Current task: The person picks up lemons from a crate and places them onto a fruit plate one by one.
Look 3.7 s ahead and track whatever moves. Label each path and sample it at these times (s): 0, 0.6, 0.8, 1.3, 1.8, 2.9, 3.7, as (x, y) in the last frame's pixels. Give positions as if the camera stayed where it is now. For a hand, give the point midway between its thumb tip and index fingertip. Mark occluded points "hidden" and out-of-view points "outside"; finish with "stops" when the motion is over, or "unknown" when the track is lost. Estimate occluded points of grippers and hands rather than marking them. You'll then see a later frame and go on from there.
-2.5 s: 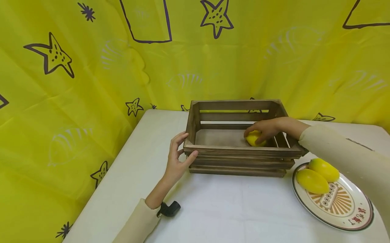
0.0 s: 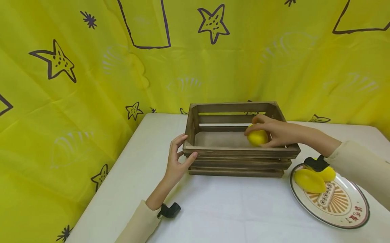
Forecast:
yellow lemon: (257, 136) (263, 124) (269, 119) (289, 119) (305, 128) (333, 175) (333, 193)
right hand: (255, 142) (264, 129) (270, 123) (289, 121) (304, 128) (332, 173) (337, 187)

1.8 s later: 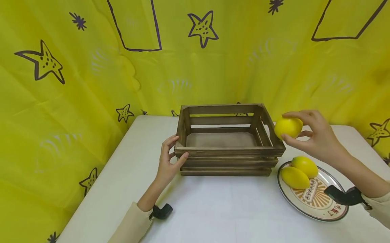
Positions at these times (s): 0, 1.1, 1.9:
yellow lemon: (288, 128) (314, 171) (316, 188)
right hand: (288, 127) (314, 169) (319, 182)

